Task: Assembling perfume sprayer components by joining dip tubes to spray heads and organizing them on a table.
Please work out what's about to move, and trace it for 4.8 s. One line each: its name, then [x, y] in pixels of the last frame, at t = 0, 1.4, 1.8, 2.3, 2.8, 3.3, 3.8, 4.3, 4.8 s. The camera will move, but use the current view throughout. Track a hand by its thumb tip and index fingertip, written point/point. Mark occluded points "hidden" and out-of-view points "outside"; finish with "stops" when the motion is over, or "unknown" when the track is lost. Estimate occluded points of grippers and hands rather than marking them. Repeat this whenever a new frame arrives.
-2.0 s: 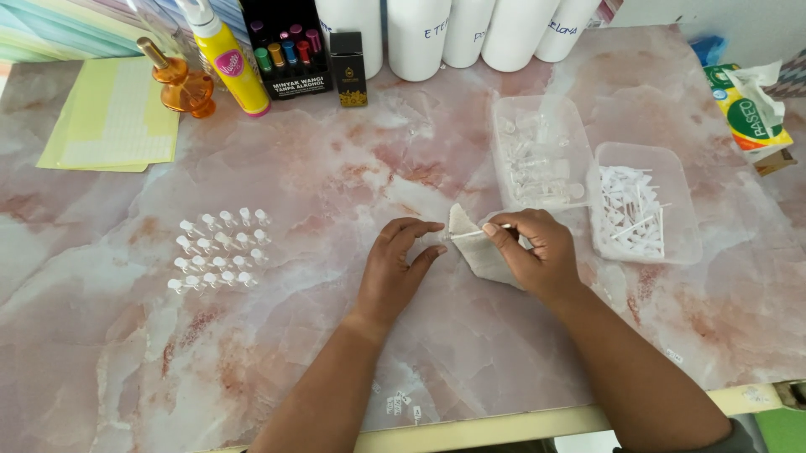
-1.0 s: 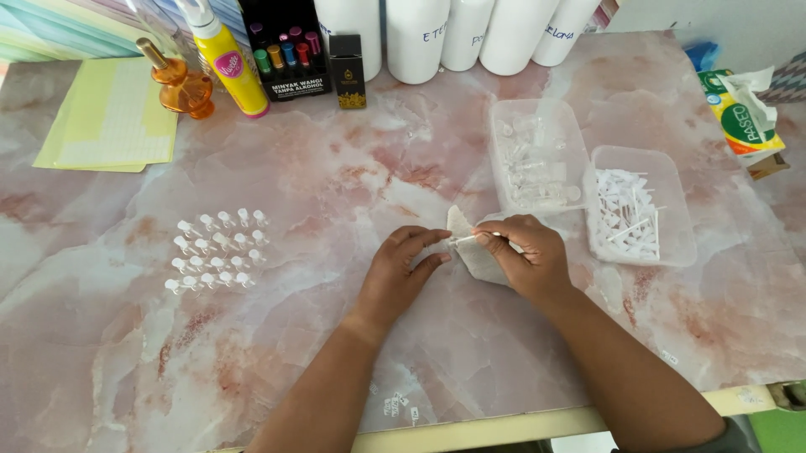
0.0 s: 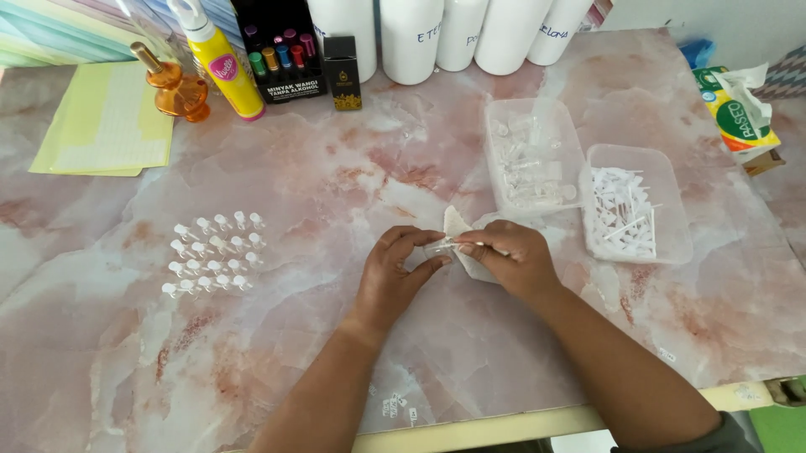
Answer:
thin white dip tube: [458, 244] [459, 244] [459, 245] [460, 247] [453, 256] [456, 241] [433, 229] [434, 247] [433, 236]
small clear glass vial: [440, 250] [445, 251] [444, 250] [438, 253] [431, 255] [425, 245] [401, 219] [414, 222] [432, 231]
left hand: [445, 257]/[443, 235] [451, 261]/[449, 237] [445, 256]/[447, 234] [444, 263]/[439, 244] [445, 264]/[439, 243] [439, 252]/[429, 234] [412, 228]/[403, 204] [425, 237]/[413, 211] [445, 252]/[432, 223]
right hand: [464, 244]/[459, 238] [467, 241]/[459, 236] [464, 244]/[458, 242] [457, 246]/[459, 249] [452, 252]/[449, 249] [469, 241]/[463, 237] [446, 249]/[435, 241] [469, 235]/[477, 231] [464, 249]/[457, 237]

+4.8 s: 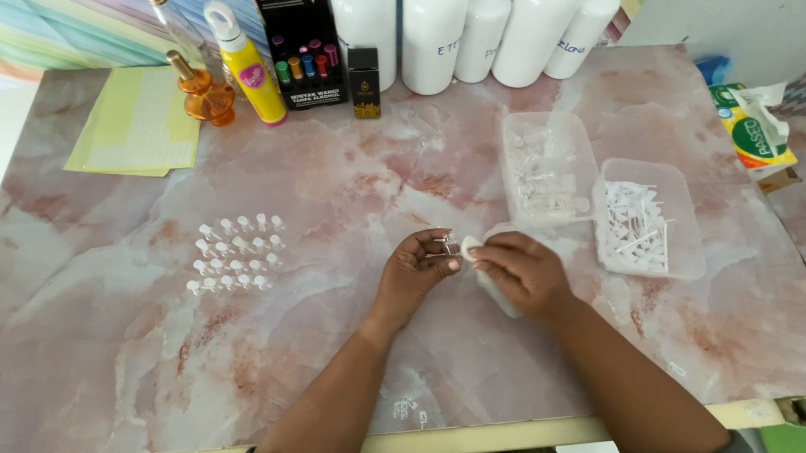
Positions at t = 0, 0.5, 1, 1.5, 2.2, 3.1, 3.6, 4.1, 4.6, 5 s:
white wiping cloth: [491, 276] [490, 250] [490, 225] [482, 221] [487, 220] [483, 227] [485, 227] [504, 259] [492, 252] [487, 267]
left hand: [460, 262]/[447, 232] [460, 258]/[455, 226] [454, 257]/[453, 232] [450, 252]/[457, 233] [454, 255]/[454, 232] [453, 255]/[455, 232] [452, 257]/[461, 235] [467, 266]/[459, 232] [465, 268]/[440, 221] [465, 264]/[438, 218]
right hand: [479, 260]/[472, 247] [464, 261]/[456, 249] [471, 260]/[458, 254] [475, 256]/[464, 244] [469, 262]/[456, 249] [467, 265]/[455, 255] [468, 261]/[455, 252] [474, 250]/[467, 237] [474, 256]/[466, 246] [469, 256]/[462, 246]

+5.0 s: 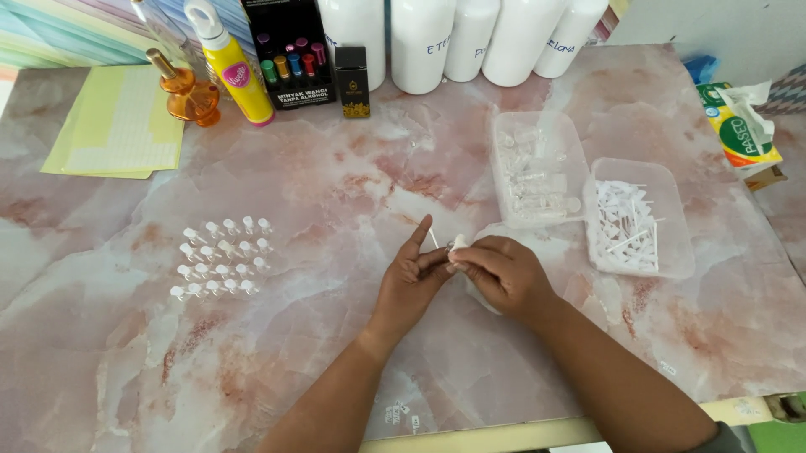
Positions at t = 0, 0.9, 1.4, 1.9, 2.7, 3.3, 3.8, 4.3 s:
white wiping cloth: [472, 279] [472, 291] [470, 294] [473, 284] [472, 296] [480, 299] [478, 282] [486, 294]
small clear glass vial: [448, 250] [442, 249] [445, 248] [447, 249] [444, 250] [449, 259] [449, 259] [462, 263]
left hand: [456, 265]/[428, 219] [449, 261]/[444, 234] [449, 262]/[446, 237] [451, 260]/[449, 231] [459, 260]/[447, 241] [457, 269]/[453, 248] [453, 268]/[435, 224] [461, 273]/[445, 223]
right hand: [460, 257]/[452, 247] [458, 257]/[453, 244] [459, 255]/[456, 243] [461, 253]/[454, 238] [462, 248]/[460, 236] [458, 246]/[459, 248] [464, 255]/[456, 235] [478, 241]/[467, 248]

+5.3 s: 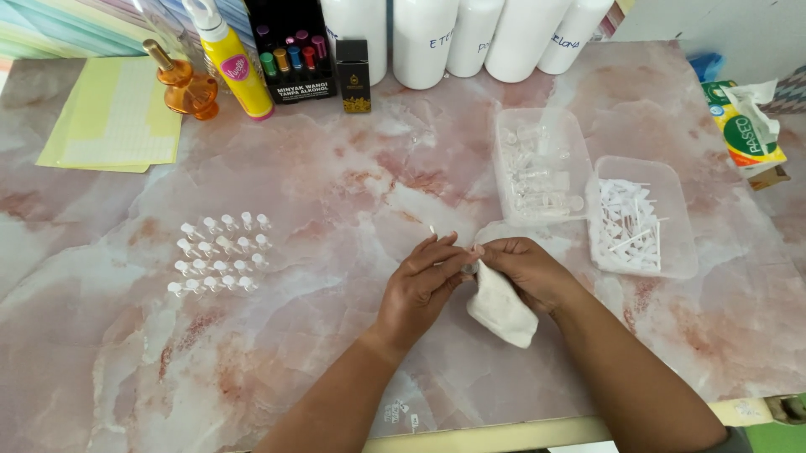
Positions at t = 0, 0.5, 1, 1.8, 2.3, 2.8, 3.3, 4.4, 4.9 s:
white wiping cloth: [500, 305] [492, 306] [492, 308] [494, 288] [460, 233] stops
thin white dip tube: [433, 230] [432, 233] [434, 232] [433, 230] [441, 241] [445, 257] stops
small clear glass vial: [470, 262] [467, 264] [464, 264] [456, 262] [447, 255] hidden hidden hidden hidden
left hand: [470, 271]/[474, 251] [463, 269]/[471, 253] [461, 269]/[469, 256] [455, 265]/[460, 244] [449, 263]/[431, 215] [435, 281]/[439, 224] [430, 267]/[440, 229] [697, 232]/[657, 197] [713, 180]/[650, 192]
right hand: [474, 249]/[469, 262] [474, 250]/[464, 260] [472, 252]/[463, 261] [476, 242]/[474, 244] [467, 252]/[468, 225] [456, 269]/[458, 255] [446, 260]/[438, 246] [658, 216]/[659, 193] [636, 225]/[637, 215]

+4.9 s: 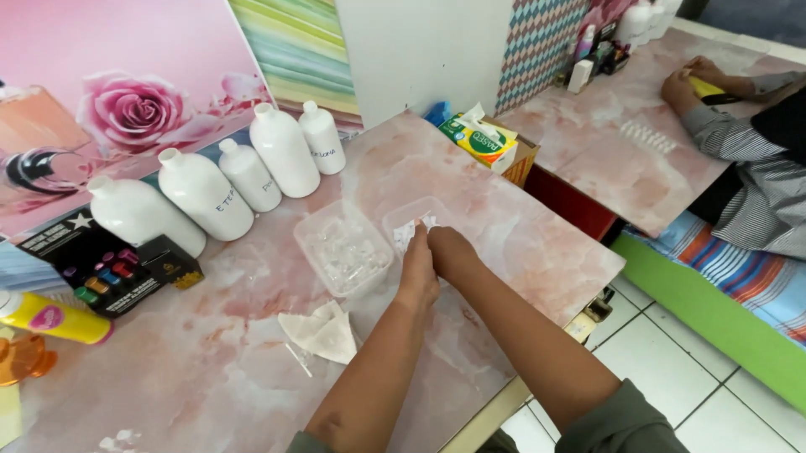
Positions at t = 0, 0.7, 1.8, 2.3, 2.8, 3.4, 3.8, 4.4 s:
small white sprayer cap: hidden hidden hidden [361, 270] [315, 337] [318, 328] [318, 332] [309, 348]
left hand: [421, 212]/[416, 230] [357, 255]/[344, 244] [406, 234]/[404, 244] [357, 288]/[338, 263] [300, 363]/[277, 340] [316, 363]/[295, 331] [320, 367]/[295, 331] [314, 369]/[280, 333]
right hand: [435, 251]/[431, 243] [365, 262]/[360, 251] [429, 270]/[429, 269] [364, 278]/[353, 261] [318, 348]/[312, 331] [318, 340]/[317, 322] [315, 340]/[318, 328] [316, 346]/[312, 341]

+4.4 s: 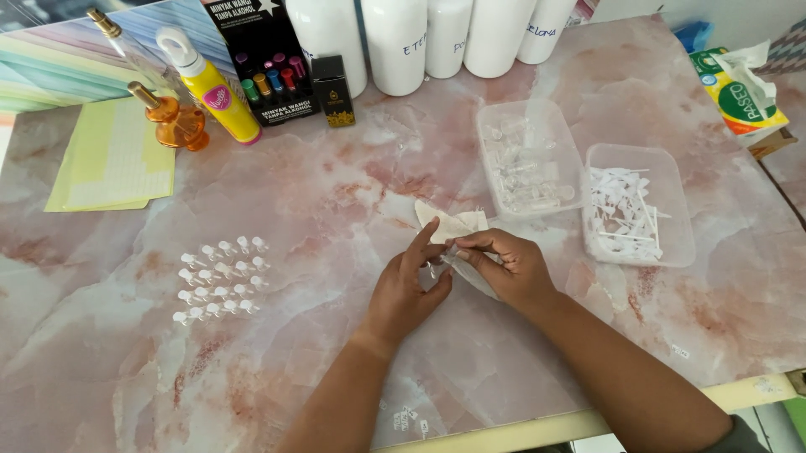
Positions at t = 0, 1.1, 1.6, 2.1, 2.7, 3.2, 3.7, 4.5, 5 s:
small white sprayer cap: [453, 248] [457, 255] stops
left hand: [448, 271]/[434, 219] [450, 274]/[444, 226] [453, 266]/[443, 222] [455, 271]/[445, 230] [456, 276]/[446, 229] [457, 277]/[450, 229] [455, 272]/[443, 224] stops
right hand: [462, 251]/[459, 243] [463, 262]/[463, 256] [475, 257]/[468, 230] [469, 257]/[467, 246] [471, 266]/[466, 244] [464, 259]/[459, 245] [468, 257]/[464, 239] stops

